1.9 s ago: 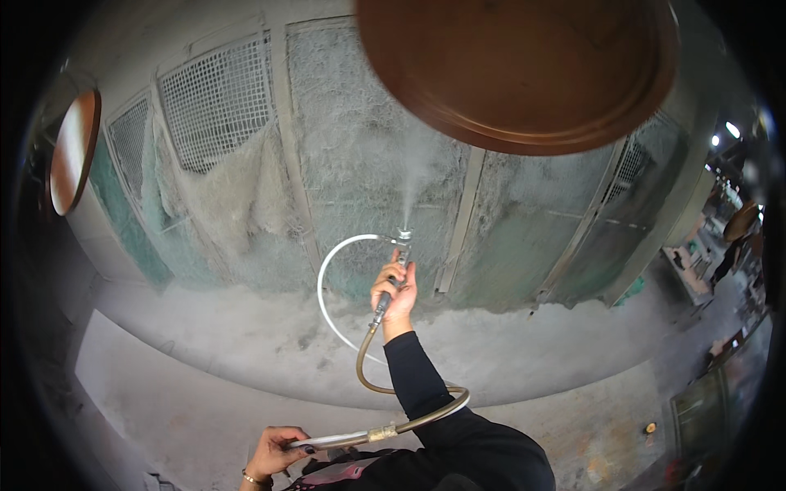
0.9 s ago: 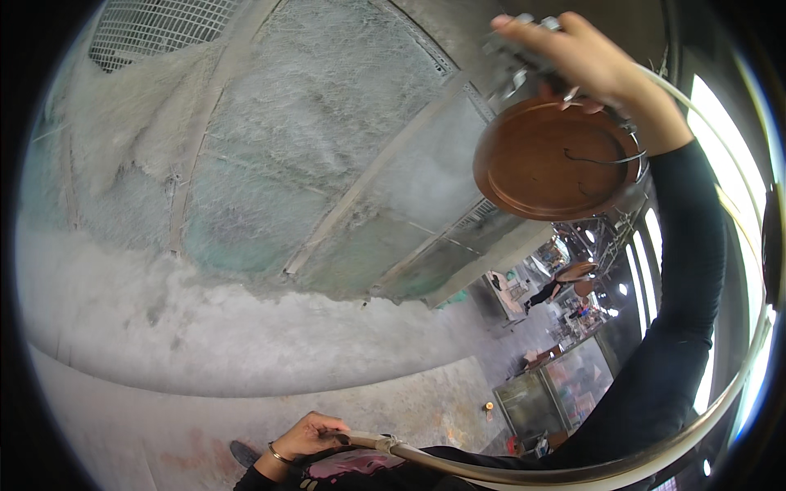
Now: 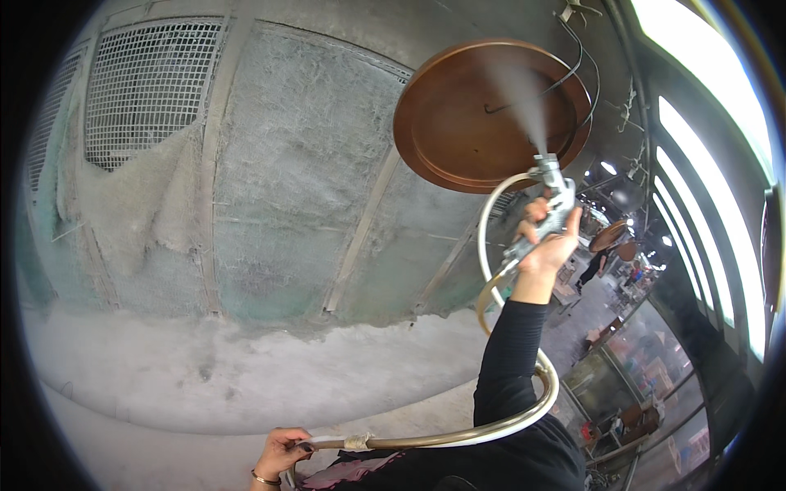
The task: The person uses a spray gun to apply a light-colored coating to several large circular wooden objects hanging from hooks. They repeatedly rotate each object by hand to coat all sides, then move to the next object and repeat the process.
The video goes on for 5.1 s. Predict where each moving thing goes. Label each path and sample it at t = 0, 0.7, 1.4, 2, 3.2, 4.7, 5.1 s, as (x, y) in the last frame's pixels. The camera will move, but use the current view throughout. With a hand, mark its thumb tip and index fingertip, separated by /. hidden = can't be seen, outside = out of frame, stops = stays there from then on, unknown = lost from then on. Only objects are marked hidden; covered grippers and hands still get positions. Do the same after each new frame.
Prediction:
metal spray gun: (551, 200) (600, 224) (626, 251) (559, 249) (473, 369) (455, 347) (533, 207)
paired white and tan hoses: (359, 443) (386, 434) (361, 432) (371, 444) (420, 415) (416, 400) (459, 362)
round wooden tabletop: (491, 117) (491, 117) (491, 117) (491, 117) (440, 93) (344, 118) (431, 123)
left hand: (311, 446)/(313, 445) (346, 443)/(349, 440) (316, 431)/(319, 438) (319, 443)/(322, 444) (625, 79)/(623, 56) outside (357, 175)/(381, 143)
right hand: (581, 208)/(549, 188) (593, 218)/(606, 219) (655, 269)/(628, 236) (591, 269)/(558, 252) (485, 360)/(472, 372) (462, 340)/(454, 352) (549, 214)/(529, 215)

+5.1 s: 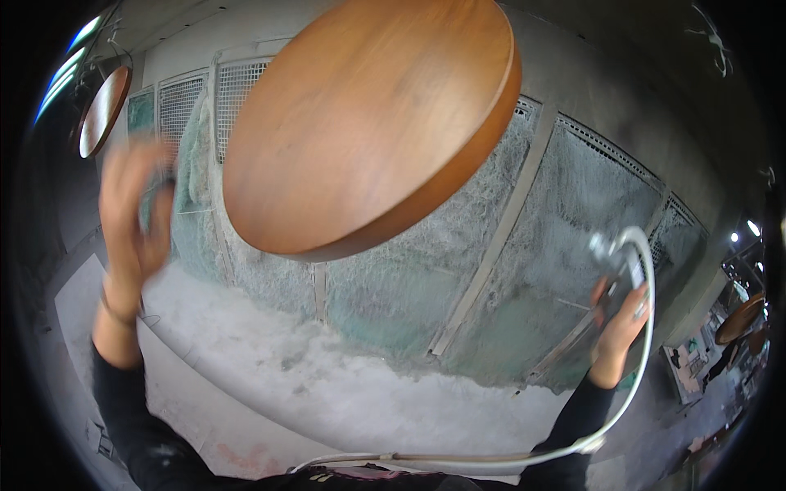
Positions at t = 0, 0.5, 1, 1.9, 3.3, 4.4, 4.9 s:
metal spray gun: (620, 268) (622, 3) (562, 476) (100, 309) outside (93, 61) (110, 54)
paired white and tan hoses: (391, 459) (369, 464) (281, 459) (135, 441) (114, 279) (98, 329) (77, 332)
left hand: (159, 184)/(167, 157) (325, 447)/(333, 460) (279, 430)/(277, 442) (185, 420)/(178, 432) (180, 358)/(190, 360) (185, 366)/(177, 379) (142, 368)/(136, 383)
right hand: (643, 282)/(614, 281) outside unknown

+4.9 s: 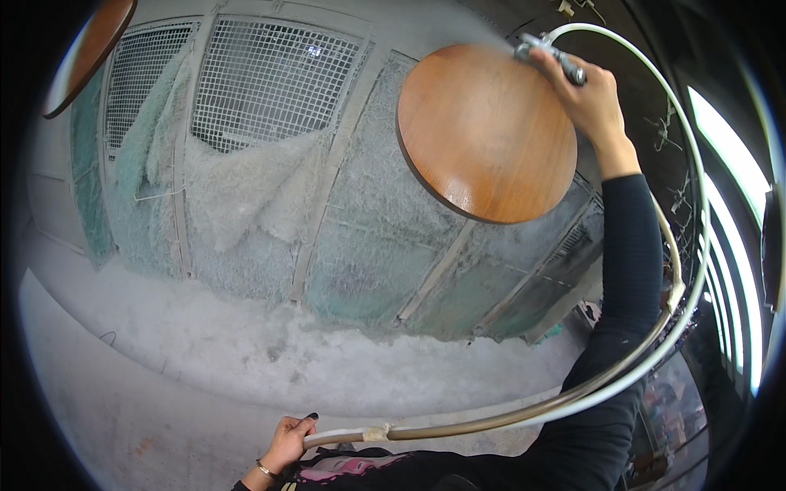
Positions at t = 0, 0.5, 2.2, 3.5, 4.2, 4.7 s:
metal spray gun: (549, 58) (568, 60) (618, 245) (634, 231) (561, 477) outside
paired white and tan hoses: (376, 433) (371, 454) (502, 396) (499, 445) (457, 478) outside
left hand: (313, 418)/(311, 441) (324, 431)/(320, 453) (405, 398)/(400, 418) (392, 441)/(392, 462) (446, 436)/(438, 455) (540, 442)/(530, 449)
right hand: (536, 55)/(548, 73) (548, 62)/(562, 61) (640, 228)/(625, 219) (639, 240)/(624, 241) outside outside

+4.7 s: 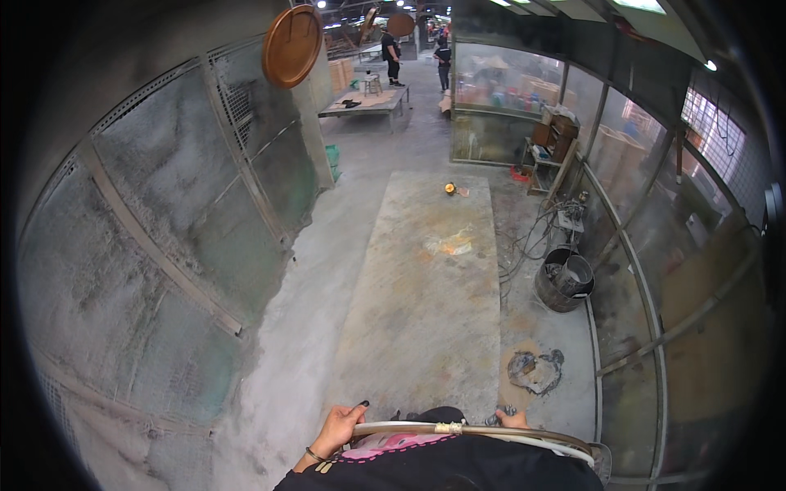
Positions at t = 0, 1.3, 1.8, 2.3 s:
metal spray gun: (507, 412) (303, 352) (320, 320) (342, 282)
paired white and tan hoses: (448, 428) (333, 322) (337, 295) (365, 255)
left hand: (364, 405)/(363, 426) (287, 333)/(296, 345) (287, 302)/(292, 313) (330, 265)/(334, 279)
right hand: (499, 409)/(504, 417) (437, 333)/(434, 335) (428, 287)/(428, 287) (460, 218)/(460, 222)

